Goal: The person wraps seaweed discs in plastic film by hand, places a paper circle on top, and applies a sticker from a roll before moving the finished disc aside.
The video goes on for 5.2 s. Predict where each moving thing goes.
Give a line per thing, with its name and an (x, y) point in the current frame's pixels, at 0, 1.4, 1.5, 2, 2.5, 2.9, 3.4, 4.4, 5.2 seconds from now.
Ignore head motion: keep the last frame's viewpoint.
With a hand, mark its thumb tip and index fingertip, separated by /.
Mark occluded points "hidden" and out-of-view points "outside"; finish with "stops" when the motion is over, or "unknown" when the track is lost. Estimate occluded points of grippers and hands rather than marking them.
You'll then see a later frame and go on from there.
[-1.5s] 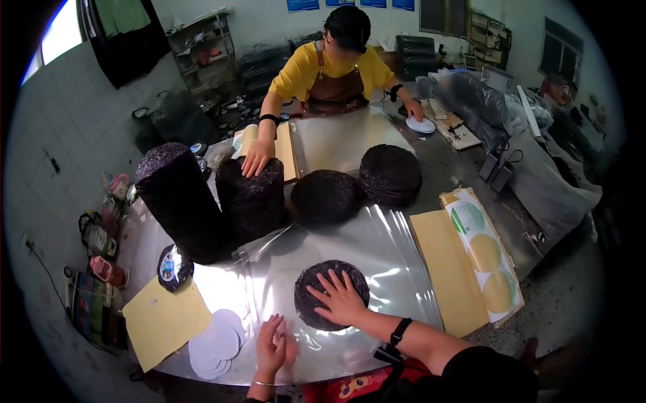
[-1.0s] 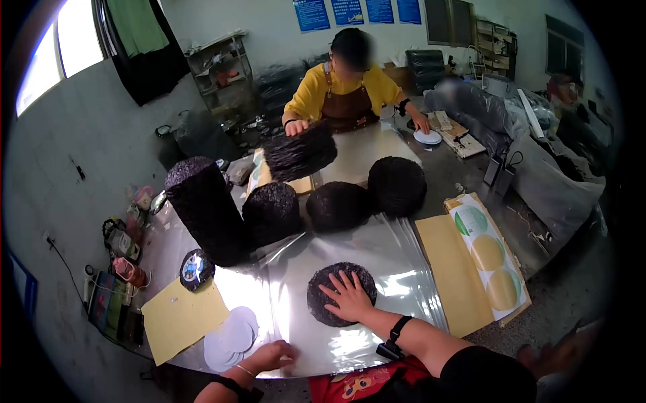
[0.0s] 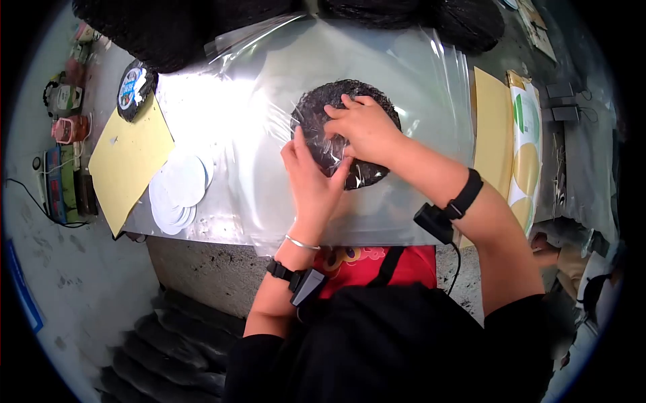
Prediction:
clear plastic film sheet: (353, 136) (348, 114) (349, 114) (348, 138) stops
left hand: (343, 160)/(303, 131) (353, 147)/(339, 112) (354, 153)/(339, 114) (351, 141)/(333, 102) (352, 148)/(340, 101) (352, 154)/(352, 109) (352, 150)/(363, 123) (352, 154)/(360, 122) (343, 151)/(360, 122)
right hand: (352, 154)/(329, 135) (352, 148)/(344, 125) (355, 140)/(354, 107) (356, 140)/(352, 103) (352, 140)/(352, 122) (354, 142)/(361, 107) (375, 166)/(370, 152) (517, 122)/(519, 112) (515, 117)/(523, 108)

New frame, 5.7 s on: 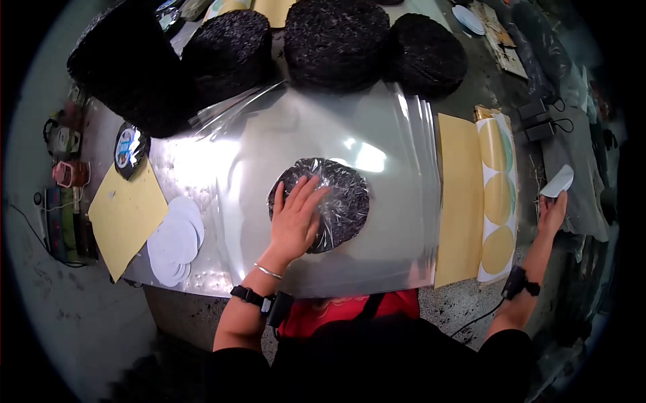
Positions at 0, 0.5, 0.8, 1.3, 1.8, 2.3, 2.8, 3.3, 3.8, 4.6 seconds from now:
dark seaweed disc: (319, 205) (314, 206) (312, 202) (334, 251) hidden hidden hidden hidden hidden hidden
clear plastic film sheet: (319, 205) (314, 206) (312, 202) (334, 251) hidden hidden hidden hidden hidden hidden
round green sticker: (557, 182) (307, 211) (309, 199) (337, 252) hidden hidden hidden hidden hidden hidden
dark seaweed disc: hidden hidden hidden hidden hidden hidden (341, 11) (442, 16) (314, 192) (315, 191)
clear plastic film sheet: hidden hidden hidden (315, 181) (322, 191) (326, 193) (326, 193) (326, 193) (326, 193) (319, 190)
white paper circle: hidden hidden hidden hidden (180, 227) (181, 227) (154, 244) (310, 198) hidden hidden
left hand: (313, 215)/(326, 188) (323, 215)/(320, 184) (254, 221)/(230, 169) (316, 247)/(297, 235) (199, 238)/(183, 234) (200, 239)/(201, 246) (147, 256)/(150, 250) (305, 227)/(302, 203) (276, 236)/(272, 229) (245, 277)/(246, 270)
right hand: (561, 193)/(553, 185) (311, 233)/(312, 185) (287, 211)/(280, 177) (417, 174)/(404, 178) (378, 227)/(370, 234) (419, 48)/(433, 32) (357, 33)/(353, 34) (462, 130)/(467, 93) (306, 195)/(298, 163) (301, 207)/(291, 177)

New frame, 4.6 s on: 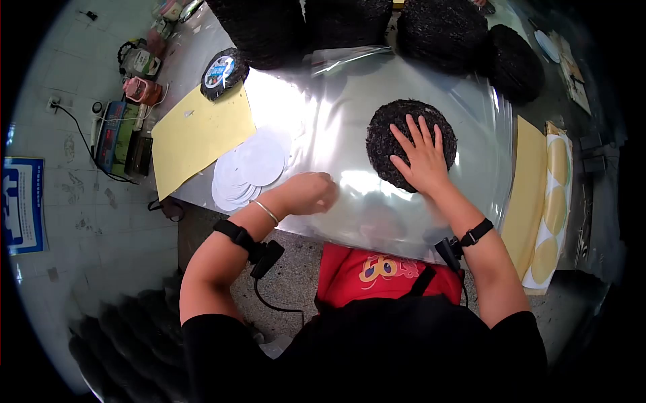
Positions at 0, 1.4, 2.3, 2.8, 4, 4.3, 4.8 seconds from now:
dark seaweed disc: (411, 145) (409, 159) (413, 165) (413, 166) (414, 160) (413, 164) (414, 165)
clear plastic film sheet: (404, 156) (407, 165) (409, 146) (408, 150) (405, 184) (406, 186) (403, 175)
left hand: (318, 213)/(322, 206) (408, 195)/(394, 158) (410, 185)/(392, 155) (407, 187)/(415, 151) (414, 175)/(413, 131) (411, 181)/(410, 135) (409, 175)/(422, 142)
right hand: (394, 158)/(393, 127) (417, 187)/(399, 161) (418, 182)/(427, 162) (414, 172)/(423, 143) (416, 177)/(421, 141) (413, 177)/(418, 143) (423, 182)/(426, 153)

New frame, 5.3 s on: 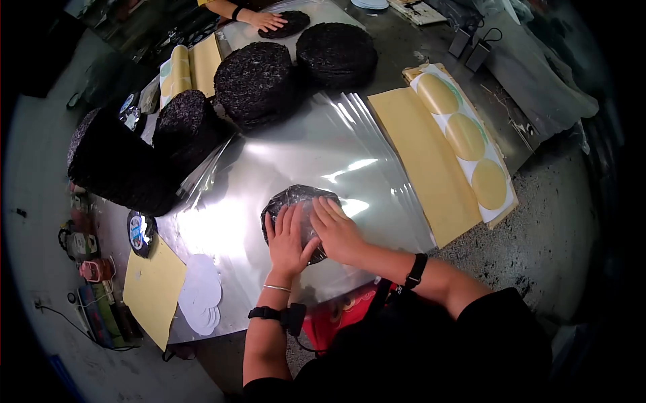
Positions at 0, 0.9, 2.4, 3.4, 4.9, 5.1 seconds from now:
round green sticker: (490, 184) (490, 184) (494, 179) (491, 181) (292, 223) (291, 225)
left hand: (318, 234)/(299, 204) (312, 232)/(302, 211) (313, 232)/(301, 207) (312, 232)/(300, 208) (230, 240)/(207, 224) (263, 233)/(244, 218)
right hand: (322, 234)/(313, 210) (335, 231)/(324, 208) (488, 194)/(489, 193) (478, 204)/(490, 183) (284, 234)/(268, 207) (284, 234)/(270, 214)

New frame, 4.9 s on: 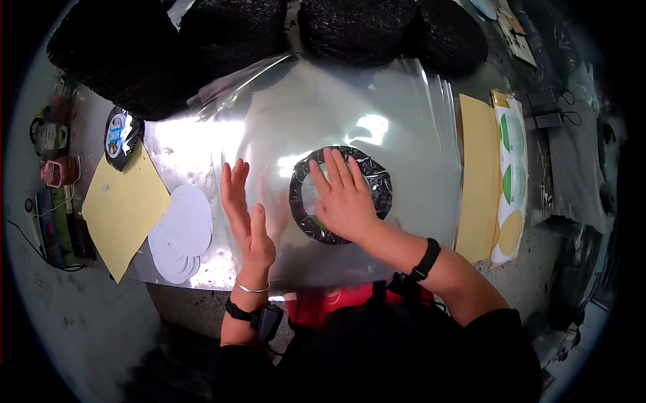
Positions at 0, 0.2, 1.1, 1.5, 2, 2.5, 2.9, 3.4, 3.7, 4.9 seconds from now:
white paper circle: hidden hidden (184, 232) (181, 224) (176, 235) (317, 173) (348, 185) (309, 163) (314, 165) (333, 174)
dark seaweed disc: hidden hidden hidden hidden outside (487, 84) (394, 151) (341, 121) stops
clear plastic film sheet: hidden hidden (339, 173) (339, 173) (339, 173) (339, 173) (339, 173) (339, 173) (354, 168) (361, 176)
left hand: (268, 203)/(232, 164) (300, 194)/(279, 166) (211, 234)/(191, 230) (205, 238)/(205, 242) (206, 240)/(197, 245) (322, 207)/(322, 201) (355, 213)/(351, 206) (310, 181)/(304, 169) (313, 182)/(309, 178) (342, 197)/(338, 188)
right hand: (319, 200)/(314, 162) (317, 199)/(310, 170) (386, 250)/(383, 235) (400, 196)/(396, 182) (366, 24)/(364, 18) (458, 143)/(471, 120) (394, 202)/(385, 184) (401, 178)/(419, 147) (419, 178)/(446, 161) (434, 203)/(463, 175)

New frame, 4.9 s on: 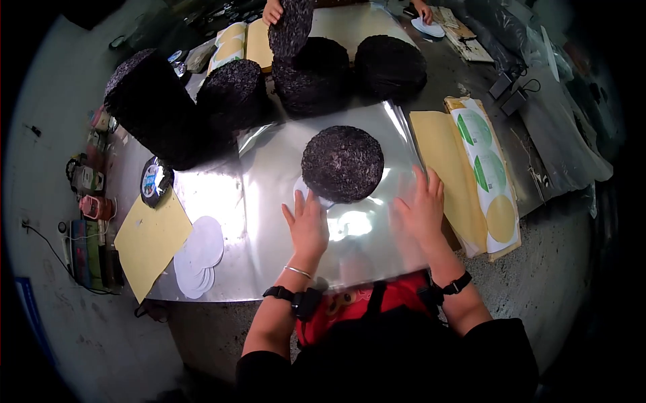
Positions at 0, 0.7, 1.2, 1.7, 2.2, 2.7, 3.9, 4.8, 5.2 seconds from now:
dark seaweed disc: (342, 164) (321, 199) (325, 198) (327, 201) (328, 203) (323, 208) stops
clear plastic film sheet: (338, 196) (329, 202) (329, 202) (331, 204) (333, 205) (334, 205) (332, 201) (329, 218) (332, 222)
left hand: (321, 212)/(317, 205) (298, 258)/(295, 254) (253, 273)/(257, 264) (271, 286)/(272, 281) (268, 286)/(267, 282) (293, 181)/(295, 177) (325, 236)/(314, 226) (323, 228)/(315, 210) (322, 234)/(310, 207)
right hand: (398, 201)/(412, 170) (341, 240)/(330, 213) (313, 219)/(302, 193) unknown

